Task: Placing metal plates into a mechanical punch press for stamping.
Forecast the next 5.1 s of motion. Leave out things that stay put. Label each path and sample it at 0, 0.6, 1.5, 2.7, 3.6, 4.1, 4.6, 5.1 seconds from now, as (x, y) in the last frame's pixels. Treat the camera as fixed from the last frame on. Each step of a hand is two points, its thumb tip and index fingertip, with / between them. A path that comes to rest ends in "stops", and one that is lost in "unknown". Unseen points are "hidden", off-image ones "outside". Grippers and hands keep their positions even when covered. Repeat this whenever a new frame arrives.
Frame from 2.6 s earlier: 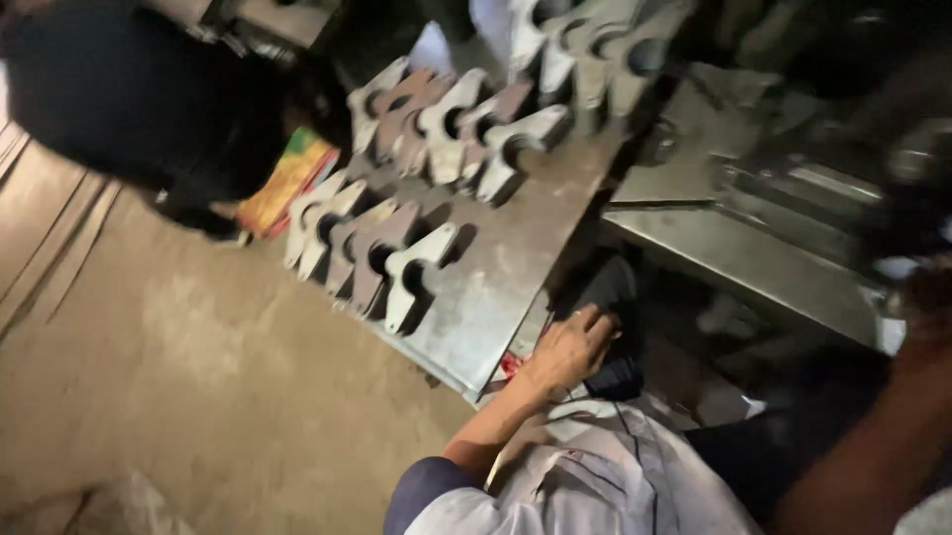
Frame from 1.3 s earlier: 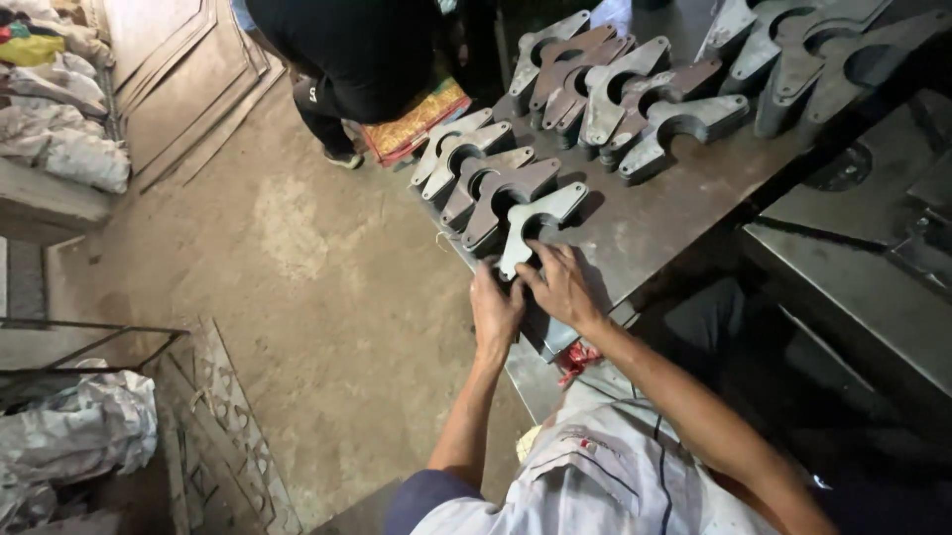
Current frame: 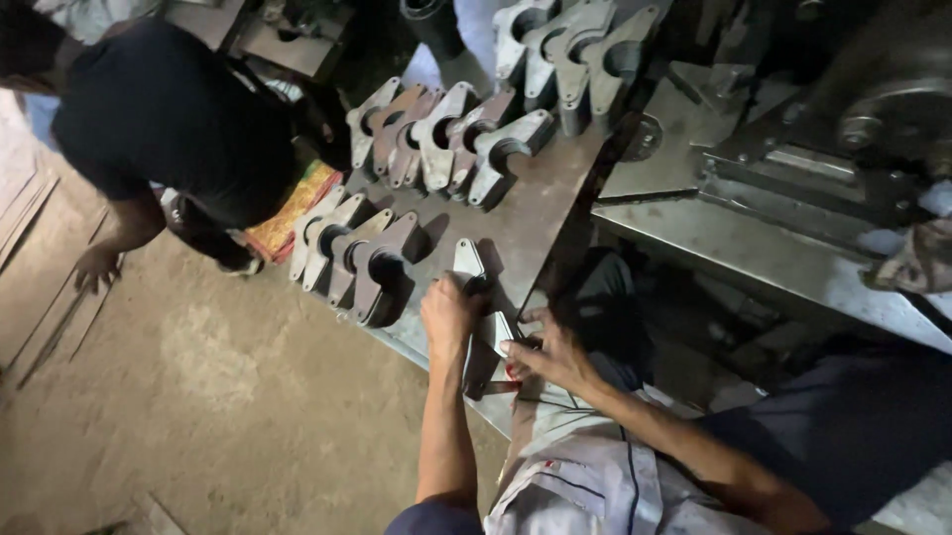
stack of grey notched metal plates: (483, 297) (597, 245) (650, 178) (659, 180) (665, 165) (644, 184) stops
stack of grey notched metal plates: (500, 153) (500, 153) (500, 153) (500, 153) (500, 153) (500, 153) (511, 165) (523, 209)
left hand: (477, 294)/(453, 284) (595, 235)/(577, 234) (657, 168)/(645, 141) (639, 165)/(637, 147) (649, 167)/(651, 141) (563, 221)/(558, 194) (486, 270)/(475, 255) (506, 261)/(487, 244)
right hand: (506, 345)/(521, 318) (588, 309)/(589, 307) (640, 259)/(623, 259) (673, 188)/(708, 167) (644, 189)/(691, 159) (595, 205)/(629, 171) (479, 230)/(510, 160) (526, 265)/(531, 207)

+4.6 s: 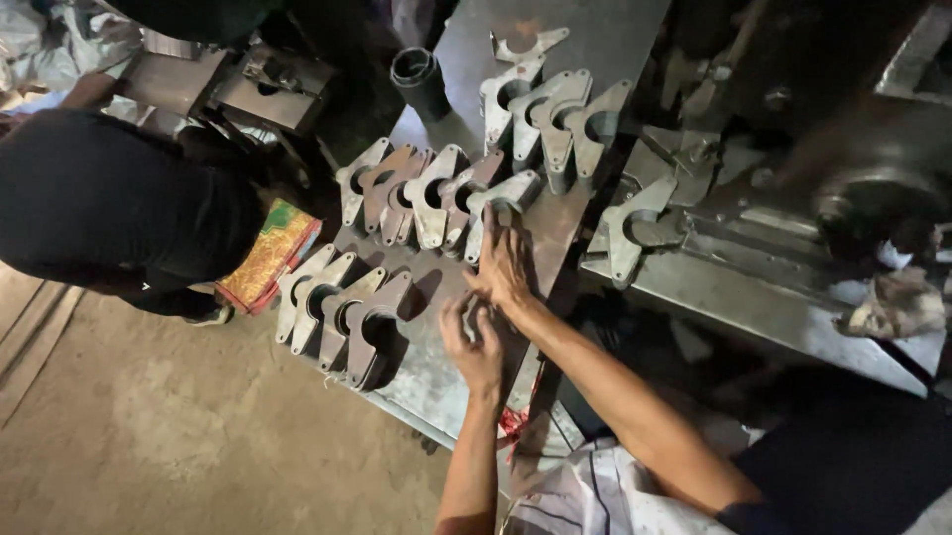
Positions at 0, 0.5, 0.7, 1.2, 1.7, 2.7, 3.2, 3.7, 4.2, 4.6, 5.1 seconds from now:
stack of grey notched metal plates: (495, 208) (511, 251) (528, 290) (531, 292) (544, 295) (630, 210) (624, 219) (628, 210) (625, 207) (633, 204) (634, 200)
left hand: (479, 312)/(468, 298) (499, 302)/(480, 286) (535, 273)/(492, 253) (509, 277)/(504, 273) (533, 286)/(514, 284) (622, 208)/(603, 198) (610, 192)/(607, 183) (618, 194)/(597, 173) (587, 198)/(601, 178) (596, 195)/(603, 170) (593, 196)/(608, 180)
right hand: (464, 272)/(494, 204) (514, 304)/(518, 248) (541, 351)/(543, 292) (545, 336)/(532, 335) (546, 350)/(544, 348) (614, 244)/(606, 248) (603, 255)/(632, 275) (641, 228)/(664, 195) (630, 230)/(656, 194) (636, 230)/(669, 187) (643, 222)/(668, 184)

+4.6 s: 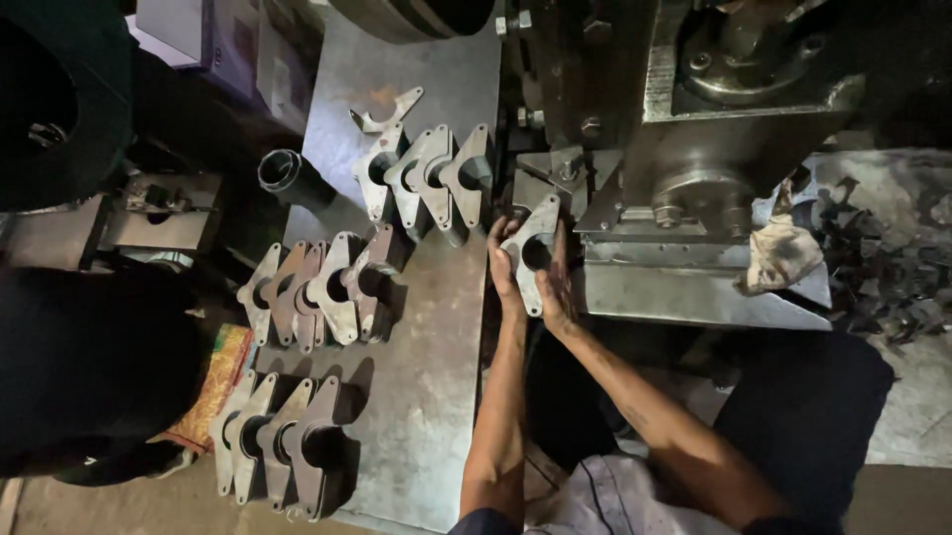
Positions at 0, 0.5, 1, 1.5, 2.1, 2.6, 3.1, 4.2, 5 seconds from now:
stack of grey notched metal plates: (530, 253) (530, 248) (530, 248) (566, 268) stops
grey notched metal plate: hidden hidden hidden hidden (548, 247) (558, 247) (652, 275) (647, 267) (689, 261)
left hand: (499, 247)/(501, 216) (498, 248)/(510, 224) (492, 242)/(507, 218) (543, 235)/(513, 226) (548, 255)/(521, 260) (530, 248)/(529, 264) (652, 280)/(650, 300) (652, 333)/(647, 323) (680, 294)/(678, 273)
right hand: (542, 275)/(562, 220) (546, 265)/(560, 217) (543, 260)/(560, 217) (613, 334)/(604, 313) (654, 364)/(641, 349) (631, 363)/(616, 351) (679, 302)/(669, 309) (667, 272)/(654, 286) (690, 304)/(680, 298)

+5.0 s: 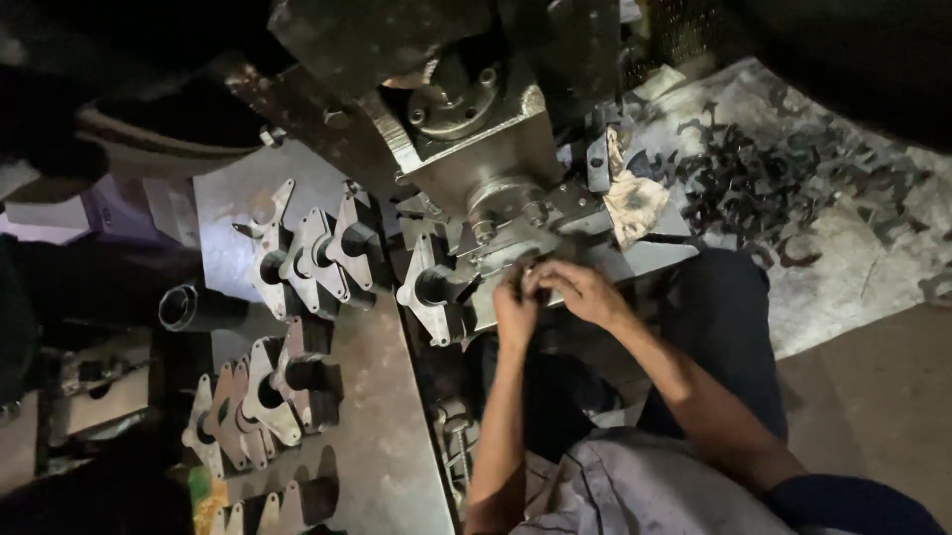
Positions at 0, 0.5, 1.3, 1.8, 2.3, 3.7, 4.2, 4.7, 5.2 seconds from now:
grey notched metal plate: (533, 245) (532, 239) (555, 224) hidden hidden hidden hidden hidden hidden
grey notched metal plate: hidden hidden (417, 281) (511, 266) (511, 264) (534, 245) (519, 252) hidden hidden
grey notched metal plate: hidden hidden hidden hidden hidden hidden (420, 280) (521, 290) (518, 261)
left hand: (540, 275)/(533, 257) (497, 307)/(502, 303) (437, 303)/(426, 310) (504, 251)/(508, 276) (512, 282)/(518, 293) (494, 310)/(490, 305) (415, 295)/(400, 316) (509, 290)/(508, 314) (501, 249)/(506, 267)
right hand: (545, 281)/(535, 279) (546, 264)/(540, 260) (574, 235)/(561, 213) (594, 251)/(580, 262) (537, 270)/(538, 275) (555, 272)/(541, 268) (542, 264)/(536, 241) (603, 221)/(591, 218) (561, 274)/(567, 265)

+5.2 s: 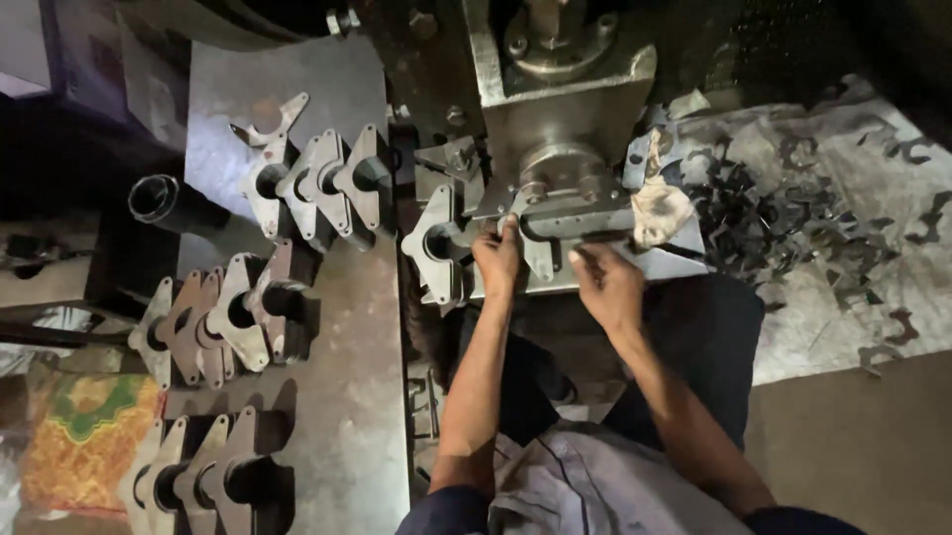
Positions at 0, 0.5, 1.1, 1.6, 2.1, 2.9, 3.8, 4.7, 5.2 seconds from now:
grey notched metal plate: (524, 236) (512, 236) (533, 227) (530, 237) (545, 214) (568, 212) hidden hidden hidden
grey notched metal plate: hidden hidden hidden hidden hidden (409, 234) (522, 234) (540, 227) (544, 228)
left hand: (511, 220)/(510, 239) (501, 254)/(503, 260) (532, 256)/(512, 236) (516, 241)/(514, 224) (523, 283)/(525, 276) (401, 245)/(385, 260) (509, 213)/(512, 231) (530, 251)/(520, 218) (542, 252)/(550, 236)
right hand: (573, 254)/(579, 248) (537, 252)/(531, 263) (580, 242)/(559, 260) (553, 279)/(547, 271) (552, 243)/(546, 235) (580, 220)/(582, 193) (541, 251)/(535, 264) (573, 236)/(556, 245) (551, 261)/(543, 254)

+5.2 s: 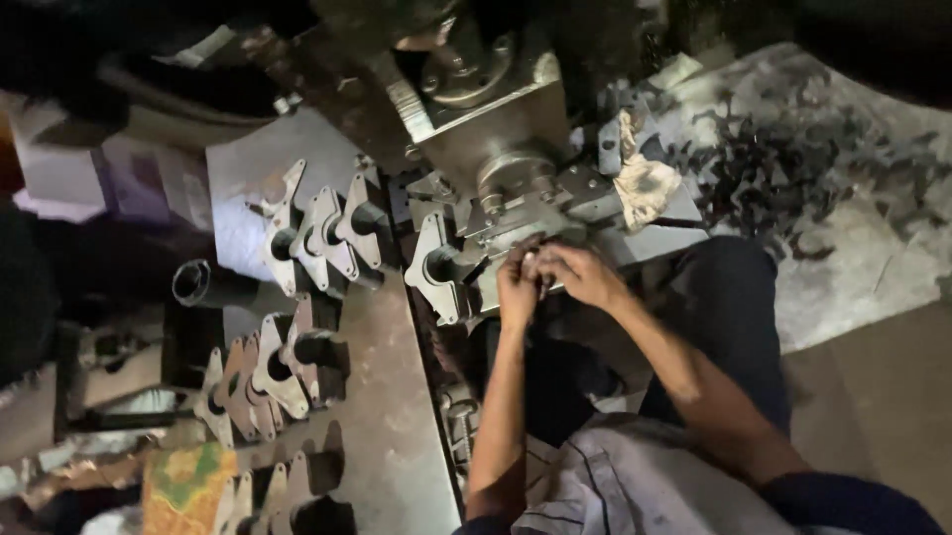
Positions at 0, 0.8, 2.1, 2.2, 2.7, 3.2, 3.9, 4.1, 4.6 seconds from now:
grey notched metal plate: (535, 233) (537, 225) (643, 219) (653, 214) hidden hidden hidden hidden hidden
grey notched metal plate: hidden hidden (435, 256) (437, 252) (474, 271) (509, 248) (508, 255) (502, 243) (517, 252)
left hand: (538, 257)/(543, 239) (413, 271)/(397, 289) (421, 276)/(420, 285) (424, 272)/(424, 282) (465, 271)/(451, 280) (516, 271)/(519, 274) (520, 317)/(516, 311) (513, 287)/(493, 261) (516, 256)/(523, 252)
right hand: (549, 263)/(540, 258) (548, 248)/(541, 244) (641, 233)/(645, 224) (663, 223)/(663, 210) (671, 240)/(663, 226) (534, 261)/(533, 273) (530, 248)/(526, 267) (576, 230)/(537, 260) (545, 283)/(535, 282)

